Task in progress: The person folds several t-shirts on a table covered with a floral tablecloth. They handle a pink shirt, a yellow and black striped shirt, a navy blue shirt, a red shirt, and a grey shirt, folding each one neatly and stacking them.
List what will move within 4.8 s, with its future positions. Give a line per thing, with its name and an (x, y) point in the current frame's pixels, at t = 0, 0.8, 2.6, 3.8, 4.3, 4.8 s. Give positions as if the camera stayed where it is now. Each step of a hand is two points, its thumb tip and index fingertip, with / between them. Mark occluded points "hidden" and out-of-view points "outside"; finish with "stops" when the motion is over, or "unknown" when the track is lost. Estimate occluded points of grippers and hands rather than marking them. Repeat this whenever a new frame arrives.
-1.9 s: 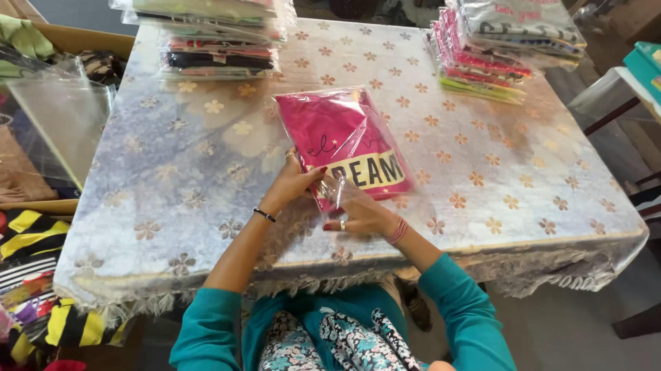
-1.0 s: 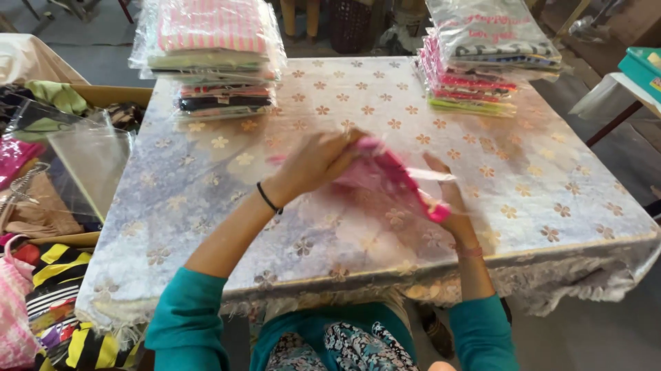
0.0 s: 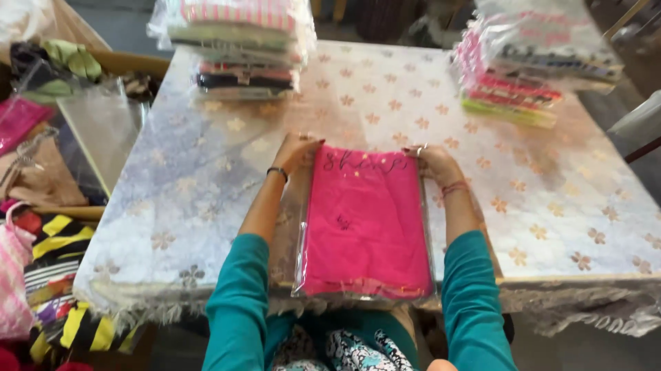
pink DREAM t-shirt in clear plastic bag: (366, 222) (371, 222) outside outside hidden hidden
left hand: (322, 140)/(319, 145) (327, 143)/(333, 140) (327, 68)/(329, 31) (340, 90)/(337, 71) (342, 160)/(340, 140) (32, 204)/outside
right hand: (412, 150)/(405, 150) (422, 154)/(419, 147) outside (542, 43)/(539, 25) (384, 123)/(386, 120) (389, 135)/(386, 128)

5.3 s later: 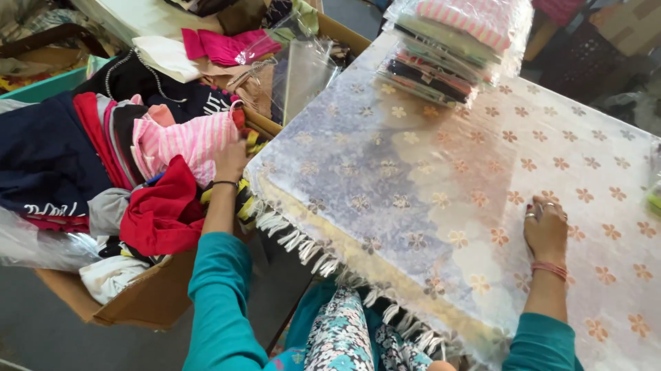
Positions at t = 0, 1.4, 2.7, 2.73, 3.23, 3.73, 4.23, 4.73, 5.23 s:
yellow and black striped t-shirt: (246, 170) (482, 204) (468, 237) (467, 239) (524, 210) (537, 299) (470, 231) (479, 213) (495, 209)
left hand: (254, 148)/(241, 143) (442, 154)/(440, 144) (437, 174)/(432, 157) (433, 174)/(428, 160) (475, 129)/(481, 116) (440, 154)/(450, 149) (428, 128)/(426, 123) (436, 116)/(429, 124) (447, 220)/(459, 187)
right hand: (530, 211)/(532, 203) (575, 222)/(581, 207) (548, 236)/(558, 229) (547, 238)/(553, 234) (626, 297)/(643, 269) outside (600, 219)/(598, 212) (592, 193)/(596, 192) (541, 248)/(560, 214)

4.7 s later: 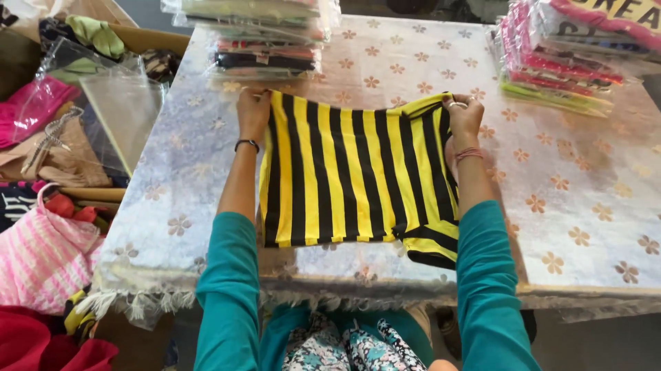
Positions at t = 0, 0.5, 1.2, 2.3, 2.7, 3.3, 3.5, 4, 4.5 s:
yellow and black striped t-shirt: (356, 173) (353, 175) (348, 190) stops
left hand: (277, 94)/(276, 104) (326, 200)/(323, 162) (267, 256)/(266, 251) (274, 166)/(265, 143) (279, 127)/(281, 117) (272, 131)/(271, 134) (272, 128)/(264, 129) (278, 152)/(266, 128) (276, 137)/(273, 135)
right hand: (441, 104)/(443, 101) (414, 183)/(413, 147) (459, 263)/(454, 255) (450, 182)/(457, 171) (426, 137)/(420, 126) (438, 145)/(431, 151) (430, 135)/(438, 131) (429, 143)/(442, 134) (385, 166)/(392, 141)

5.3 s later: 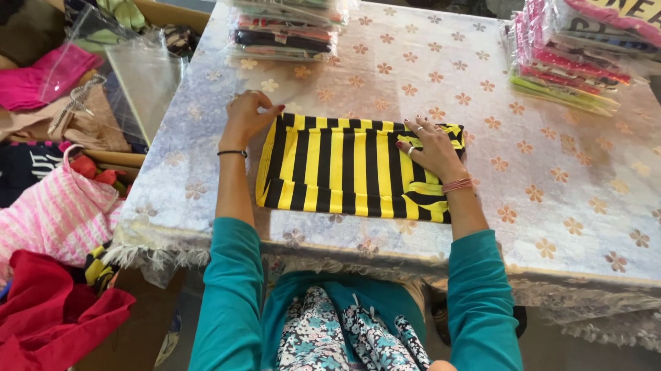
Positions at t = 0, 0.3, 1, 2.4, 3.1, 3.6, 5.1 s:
yellow and black striped t-shirt: (356, 167) (361, 169) (378, 173) (419, 173) (405, 151) (408, 157) (400, 62)
left hand: (282, 109)/(269, 112) (289, 120)/(278, 116) (285, 203)/(258, 195) (452, 215)/(452, 196) (360, 114)/(369, 121) (376, 116)/(356, 106) (380, 58)/(376, 43)
right hand: (397, 146)/(407, 119) (388, 153)/(395, 119) (312, 121)/(304, 104) (446, 137)/(455, 130) (477, 133)/(459, 131) (445, 127)/(447, 122) (425, 60)/(431, 45)

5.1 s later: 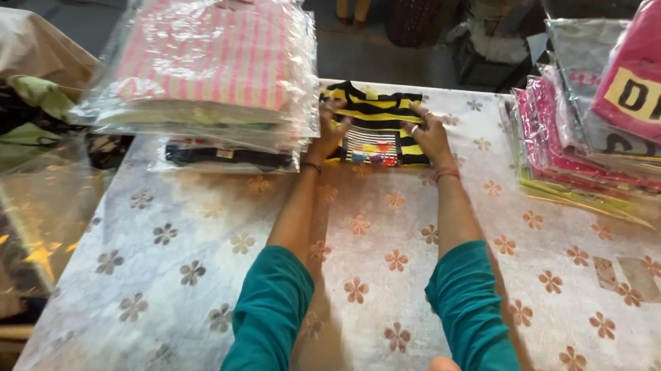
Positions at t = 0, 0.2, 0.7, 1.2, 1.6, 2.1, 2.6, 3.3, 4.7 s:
yellow and black striped t-shirt: (374, 126) (369, 125) (362, 111) stops
navy blue t-shirt with white lettering: hidden hidden hidden outside outside outside hidden (294, 345) (303, 307)
left hand: (351, 117)/(346, 100) (349, 138)/(343, 120) (337, 214)/(315, 179) (208, 266)/(197, 234) outside outside outside (285, 203)/(249, 177) (275, 249)/(275, 242)
right hand: (403, 123)/(410, 104) (399, 144)/(405, 123) (402, 196)/(417, 164) (397, 219)/(404, 195) (404, 212)/(413, 191) (405, 213)/(414, 191) (401, 206)/(409, 190) (314, 305)/(310, 275) (422, 261)/(417, 243)

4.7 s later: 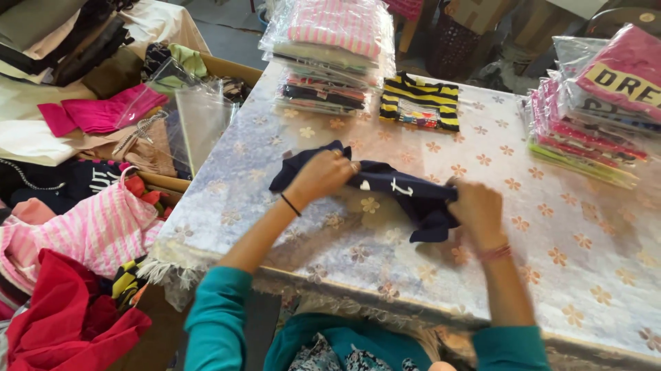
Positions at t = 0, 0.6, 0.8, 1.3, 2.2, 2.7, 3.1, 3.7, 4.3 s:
navy blue t-shirt with white lettering: (377, 185) (404, 190) (397, 193) (398, 191) (395, 214) (398, 200) (393, 213) (402, 211) (397, 207)
left hand: (350, 172)/(350, 168) (280, 220)/(278, 200) (310, 214)/(310, 185) (305, 227)/(313, 206) (264, 281)/(267, 267) (276, 213)/(272, 196) (278, 210)/(267, 190) (320, 234)/(323, 226) (332, 221)/(335, 192)
right hand: (451, 199)/(448, 186) (515, 262)/(509, 233) (483, 255)/(488, 225) (479, 264)/(479, 245) (535, 326)/(531, 313) (527, 274)/(527, 267) (528, 275)/(554, 266) (462, 271)/(469, 244) (465, 265)/(468, 238)

